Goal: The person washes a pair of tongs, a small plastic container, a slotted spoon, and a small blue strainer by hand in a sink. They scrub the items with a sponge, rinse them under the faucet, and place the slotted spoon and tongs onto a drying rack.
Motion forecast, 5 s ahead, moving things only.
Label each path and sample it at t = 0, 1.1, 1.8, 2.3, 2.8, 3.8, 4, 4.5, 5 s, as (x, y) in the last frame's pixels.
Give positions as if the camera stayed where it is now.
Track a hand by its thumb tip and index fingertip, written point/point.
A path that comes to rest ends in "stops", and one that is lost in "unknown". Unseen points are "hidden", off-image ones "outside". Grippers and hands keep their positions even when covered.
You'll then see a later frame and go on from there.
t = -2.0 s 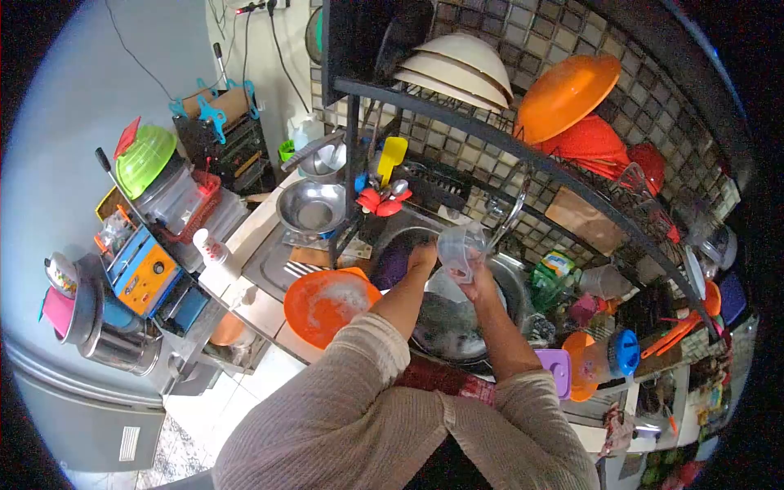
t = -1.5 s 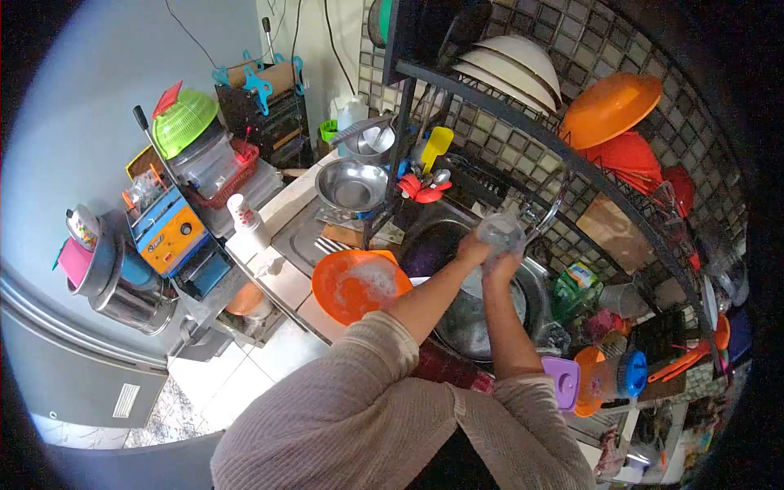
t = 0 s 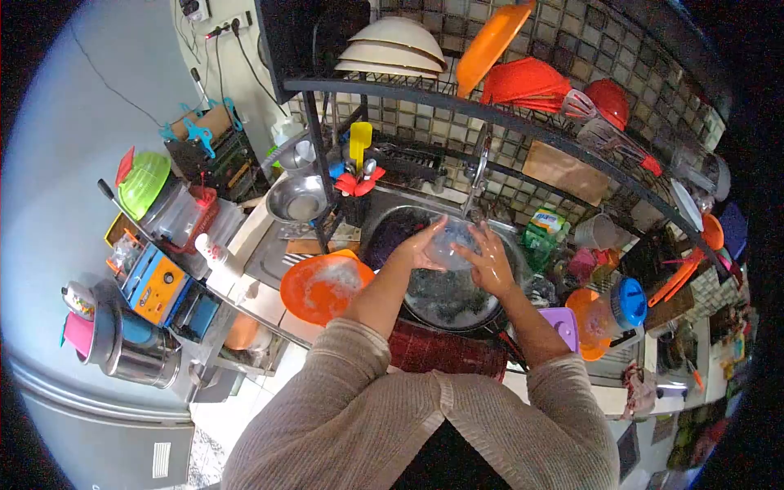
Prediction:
clear plastic container: (451, 244) (438, 214) (457, 234) (482, 227) (447, 240) (448, 240) (453, 245) (446, 234) (439, 209)
left hand: (439, 213)/(447, 232) (416, 305)/(413, 295) (452, 264)/(453, 263) (448, 201)/(457, 208) (423, 251)/(421, 248) (435, 285)/(434, 281) (440, 261)/(441, 250) (435, 269)/(427, 272) (434, 260)/(419, 261)
right hand: (476, 265)/(457, 241) (465, 211)/(442, 219) (480, 257)/(478, 241) (498, 246)/(499, 235) (451, 235)/(452, 228) (458, 262)/(460, 259) (475, 270)/(475, 268) (450, 219)/(452, 218) (456, 220)/(448, 219)

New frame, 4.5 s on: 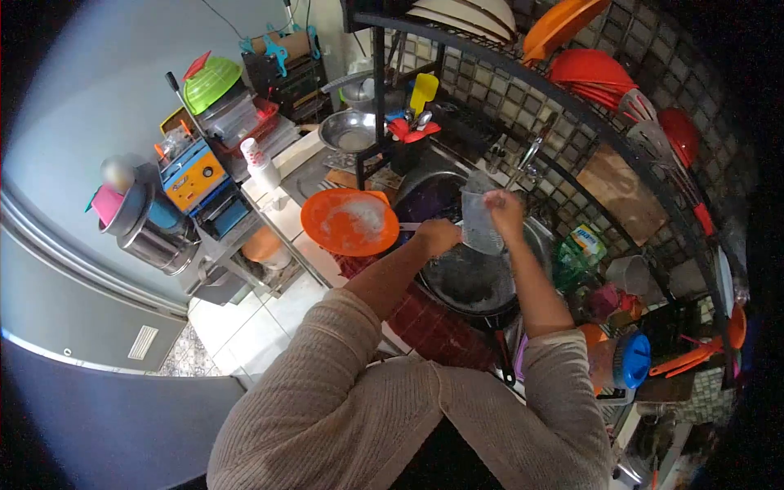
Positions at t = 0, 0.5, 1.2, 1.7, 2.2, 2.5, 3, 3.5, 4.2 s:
clear plastic container: (480, 208) (484, 184) (497, 205) (480, 203) (474, 188) (469, 213) (376, 149) (256, 106) (259, 91)
left hand: (458, 239)/(450, 240) (454, 224)/(441, 221) (250, 215)/(260, 211) (271, 290)/(276, 286) (282, 295)/(286, 293) (281, 227)/(288, 226) (313, 154)/(320, 126) (245, 125)/(239, 85) (261, 94)/(255, 75)
right hand: (489, 195)/(491, 195) (495, 201)/(488, 197) (492, 226)/(495, 221) (499, 212)/(497, 211) (498, 206)/(493, 205) (493, 232)/(491, 226) (403, 187)/(399, 180) (269, 127)/(274, 120) (318, 158)/(319, 156)

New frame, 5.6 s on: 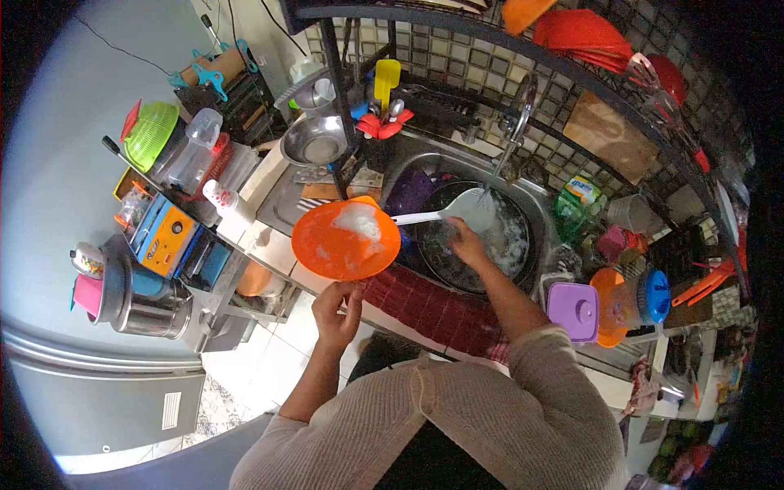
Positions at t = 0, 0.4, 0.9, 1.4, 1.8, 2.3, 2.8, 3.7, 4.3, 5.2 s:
white slotted spoon: (458, 212) (462, 216) (477, 216) (491, 245) (481, 228) (491, 219) (504, 224) (506, 214) (490, 210) (446, 189)
left hand: (354, 290)/(355, 285) (373, 301)/(373, 297) (406, 296)/(409, 291) (433, 277)/(433, 271) (475, 223)/(480, 227) (472, 174)/(480, 199) (487, 178)/(492, 183) (482, 184)/(481, 187) (465, 165)/(490, 177) (408, 167)/(431, 165)
right hand: (450, 236)/(450, 224) (431, 220)/(431, 214) (492, 240)/(494, 229) (504, 267)/(492, 262) (491, 273)/(484, 264) (500, 284)/(503, 261) (526, 292)/(528, 262) (547, 280)/(557, 261) (535, 284)/(535, 267) (468, 146)/(471, 152)

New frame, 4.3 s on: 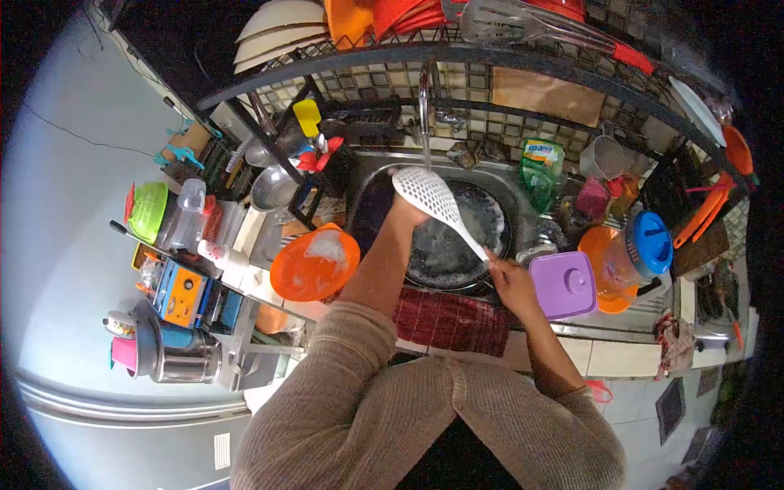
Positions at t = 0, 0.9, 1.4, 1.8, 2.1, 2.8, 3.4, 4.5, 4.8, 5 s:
white slotted spoon: (437, 205) (376, 199) (415, 180) (454, 193) (462, 196) (451, 192) (441, 211) (420, 193) (415, 192) (418, 198)
left hand: (403, 169)/(434, 172) (329, 192)/(357, 182) (359, 173)/(387, 161) (409, 172)/(435, 170) (410, 167)/(435, 167) (389, 192)/(400, 187) (469, 228)/(480, 224) (421, 200)/(431, 197) (424, 199)/(430, 195) (431, 204)/(434, 204)
right hand: (491, 267)/(489, 249) (391, 152)/(398, 156) (471, 211)/(479, 221) (530, 226)/(526, 226) (522, 245)/(523, 233) (492, 260)/(498, 251) (486, 272)/(483, 253) (452, 126)/(450, 116) (427, 170)/(424, 171) (400, 157)/(414, 171)

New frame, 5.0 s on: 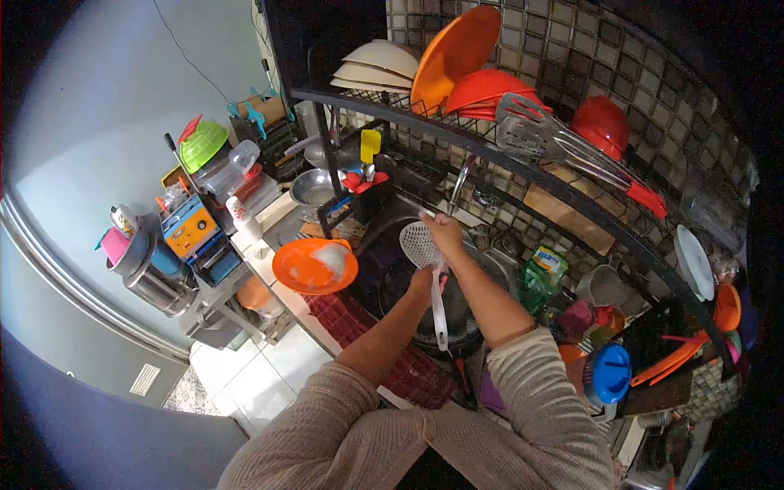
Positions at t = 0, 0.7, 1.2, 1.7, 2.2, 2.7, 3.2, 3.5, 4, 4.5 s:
white slotted spoon: (425, 254) (433, 240) (436, 245) (454, 240) (456, 257) (464, 252) (469, 256) (459, 251) (459, 263) (451, 245)
left hand: (434, 264)/(436, 265) (432, 250)/(438, 249) (430, 243)/(432, 243) (448, 244)/(450, 238) (429, 230)/(443, 229) (440, 219)/(453, 218) (443, 216)/(459, 220) (427, 198)/(457, 213) (419, 222)/(424, 221) (420, 228)/(453, 224)
right hand: (425, 214)/(431, 231) (449, 280)/(452, 276) (493, 298)/(498, 312) (476, 302)/(476, 300) (469, 332)/(476, 321) (478, 329)/(487, 325) (477, 333)/(486, 314) (482, 326)/(491, 307) (479, 334)/(485, 315) (481, 312)/(480, 290)

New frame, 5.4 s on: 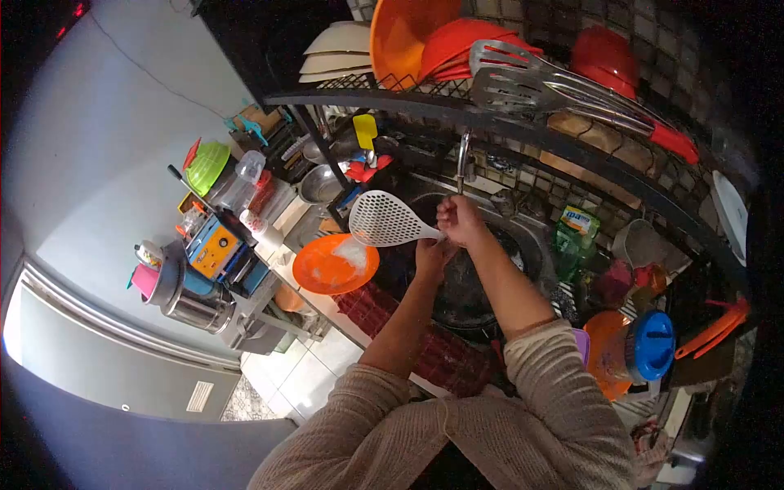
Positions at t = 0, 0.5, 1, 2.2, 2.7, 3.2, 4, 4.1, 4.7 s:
white slotted spoon: (396, 223) (392, 223) (391, 210) (472, 237) (470, 248) (463, 245) (435, 219) (430, 215) (465, 241)
left hand: (447, 239)/(439, 228) (440, 220)/(430, 219) (425, 226)/(430, 226) (429, 237)/(463, 236) (416, 262)/(426, 260) (410, 267)/(423, 264) (398, 265)/(412, 262) (390, 262)/(406, 259) (425, 206)/(445, 210)
right hand: (450, 199)/(447, 203) (496, 231)/(498, 223) (441, 237)/(442, 226) (501, 295)/(496, 287) (498, 311)/(497, 292) (510, 316)/(500, 284) (483, 284)/(475, 253) (481, 275)/(472, 246) (518, 312)/(509, 282)

